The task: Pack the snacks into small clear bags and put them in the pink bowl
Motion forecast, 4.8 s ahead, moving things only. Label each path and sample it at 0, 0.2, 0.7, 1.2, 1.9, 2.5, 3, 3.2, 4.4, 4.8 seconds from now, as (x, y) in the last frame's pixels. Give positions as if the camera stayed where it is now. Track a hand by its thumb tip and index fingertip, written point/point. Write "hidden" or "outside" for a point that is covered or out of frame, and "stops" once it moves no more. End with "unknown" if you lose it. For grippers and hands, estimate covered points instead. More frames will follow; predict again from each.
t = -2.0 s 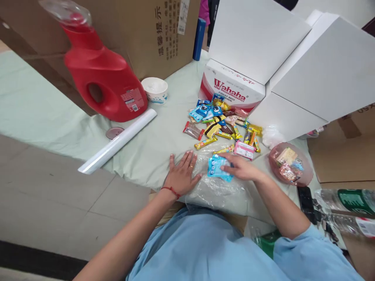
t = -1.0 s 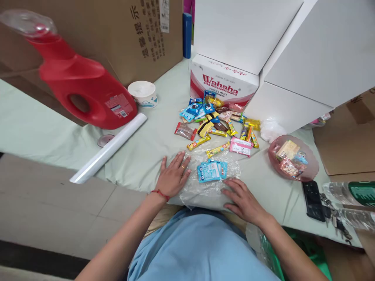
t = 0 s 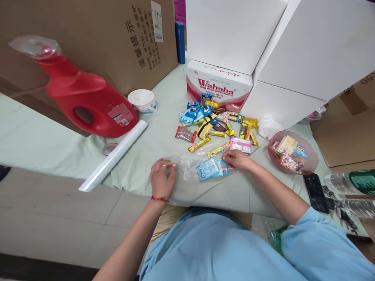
light blue snack packet: (213, 169) (213, 169) (215, 168) (209, 170) (209, 172) (209, 171) (216, 168) (219, 168) (210, 164) (217, 160)
clear plastic wrap: (205, 167) (205, 167) (212, 166) (210, 170) (209, 172) (209, 171) (218, 168) (221, 169) (210, 164) (217, 160)
left hand: (172, 165)/(173, 166) (171, 175)/(173, 171) (204, 177)/(211, 169) (202, 177)/(211, 172) (191, 174)/(194, 178) (187, 170)/(190, 168) (203, 172)/(205, 171) (207, 172)/(211, 171) (211, 183)/(218, 173) (193, 181)/(196, 175)
right hand: (222, 159)/(224, 162) (226, 153)/(228, 154) (210, 150)/(209, 146) (216, 171)/(215, 174) (218, 176)/(208, 169) (218, 179)/(208, 182) (218, 182)/(206, 179) (220, 182)/(208, 178) (212, 164)/(210, 160) (215, 166)/(212, 160)

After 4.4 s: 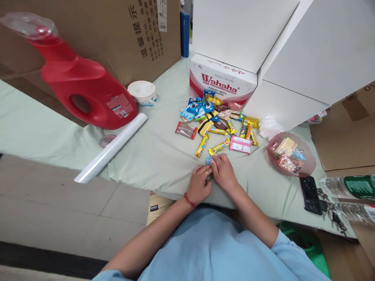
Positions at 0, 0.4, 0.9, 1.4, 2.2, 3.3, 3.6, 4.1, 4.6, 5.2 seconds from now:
light blue snack packet: (210, 162) (217, 158) (227, 174) (303, 156) hidden (298, 156) stops
clear plastic wrap: (210, 162) (217, 158) (227, 174) (303, 156) hidden (298, 156) stops
clear plastic wrap: hidden hidden hidden hidden hidden (230, 161) (215, 179) (212, 168) (215, 172) (221, 162)
crumpled wad of clear plastic: (268, 128) (268, 128) (268, 128) (268, 128) (269, 126) (249, 154) (242, 154) (256, 148) stops
left hand: (209, 181)/(216, 172) (192, 178)/(195, 172) (229, 175)/(227, 171) (201, 171)/(199, 169) (191, 175)/(194, 173) (232, 168)/(227, 164) (218, 174)/(218, 173) (213, 166)/(205, 167) (212, 167)/(212, 167) (201, 162)/(201, 164)
right hand: (211, 162)/(210, 158) (214, 164)/(212, 158) (236, 173)/(229, 170) (306, 149)/(301, 150) (277, 130)/(274, 127) (234, 165)/(233, 166) (229, 161)/(227, 147) (254, 152)/(253, 144) (225, 167)/(224, 166) (247, 159)/(247, 160)

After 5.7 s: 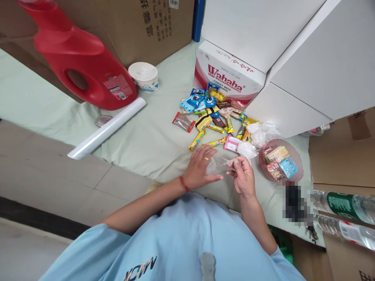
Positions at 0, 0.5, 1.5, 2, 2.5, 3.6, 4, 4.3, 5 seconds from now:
clear plastic wrap: (219, 165) (217, 170) (210, 166) (204, 164) (200, 165) (212, 172) (208, 174) (212, 175) (209, 164)
left hand: (220, 172)/(216, 154) (206, 153)/(205, 159) (188, 165)/(184, 166) (176, 142)/(170, 144) (190, 159)/(186, 166) (194, 179)/(197, 174) (191, 166)/(194, 159) (198, 180)/(199, 182) (187, 149)/(187, 151)
right hand: (235, 161)/(235, 163) (231, 163)/(231, 155) (241, 162)/(241, 163) (229, 161)/(230, 165) (222, 159)/(222, 165) (232, 159)/(231, 163) (231, 162)/(230, 165) (232, 163)/(230, 166) (236, 165)/(236, 162)

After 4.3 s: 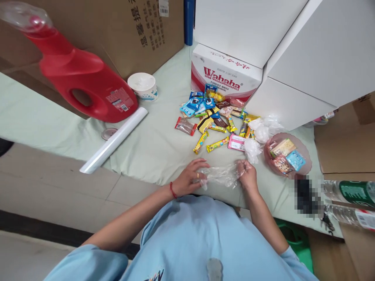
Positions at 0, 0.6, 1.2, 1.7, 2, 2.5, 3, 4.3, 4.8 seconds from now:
clear plastic wrap: (220, 175) (216, 165) (209, 169) (215, 168) (207, 174) (213, 178) (213, 178) (208, 181) (203, 180)
yellow snack sticks: (217, 144) (217, 144) (217, 144) (217, 144) (217, 144) (212, 147) (201, 144) (203, 166) (201, 165)
left hand: (206, 182)/(207, 183) (192, 152)/(192, 154) (189, 144)/(187, 144) (210, 174)/(213, 175) (196, 169)/(201, 163) (200, 178)/(203, 163) (200, 176)/(200, 161) (188, 171)/(192, 160) (189, 171)/(192, 159)
right hand: (238, 162)/(236, 164) (243, 163)/(242, 160) (202, 194)/(199, 195) unknown

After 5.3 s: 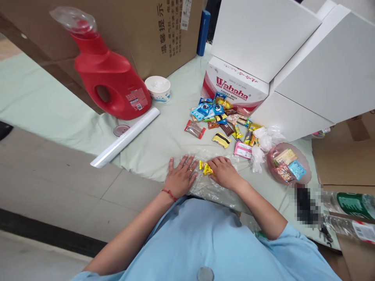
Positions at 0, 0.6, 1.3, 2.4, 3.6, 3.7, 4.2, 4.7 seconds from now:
clear plastic wrap: (209, 183) (211, 182) (204, 177) (205, 164) (203, 171) (204, 171) (215, 166) (223, 174)
yellow snack sticks: (206, 168) (203, 169) (212, 173) (212, 173) (205, 169) (205, 169) (215, 165) (220, 169)
left hand: (196, 172)/(200, 161) (195, 173)/(198, 159) (176, 183)/(191, 171) (197, 180)/(206, 174) (187, 163)/(187, 164) (194, 166)/(192, 170) (218, 177)/(222, 167) (220, 179)/(224, 169)
right hand: (210, 175)/(208, 163) (203, 178)/(204, 163) (228, 190)/(224, 192) (209, 156)/(210, 147) (206, 181)/(201, 180) (206, 181)/(200, 180) (220, 185)/(212, 180) (233, 185)/(233, 184)

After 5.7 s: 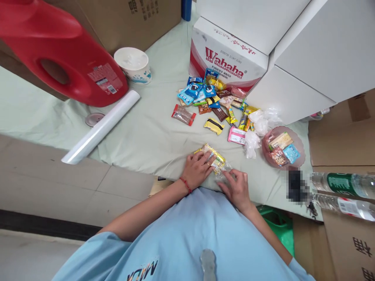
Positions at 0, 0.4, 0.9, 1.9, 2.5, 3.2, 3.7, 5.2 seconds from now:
clear plastic wrap: (218, 165) (220, 164) (219, 163) (204, 153) (205, 150) (214, 157) (230, 166) (285, 141)
yellow snack sticks: (213, 158) (212, 157) (213, 157) (203, 152) (206, 149) (214, 157) (230, 166) (285, 141)
left hand: (213, 167)/(217, 157) (215, 167)/(216, 156) (216, 166)/(216, 156) (210, 169)/(214, 161) (190, 163)/(191, 154) (214, 164)/(209, 151) (230, 170)/(227, 164) (199, 169)/(202, 162)
right hand: (223, 182)/(224, 175) (234, 174)/(235, 173) (230, 179)/(223, 176) (211, 152)/(211, 154) (202, 161)/(199, 149) (216, 165)/(216, 151) (239, 166)/(233, 154) (298, 136)/(295, 133)

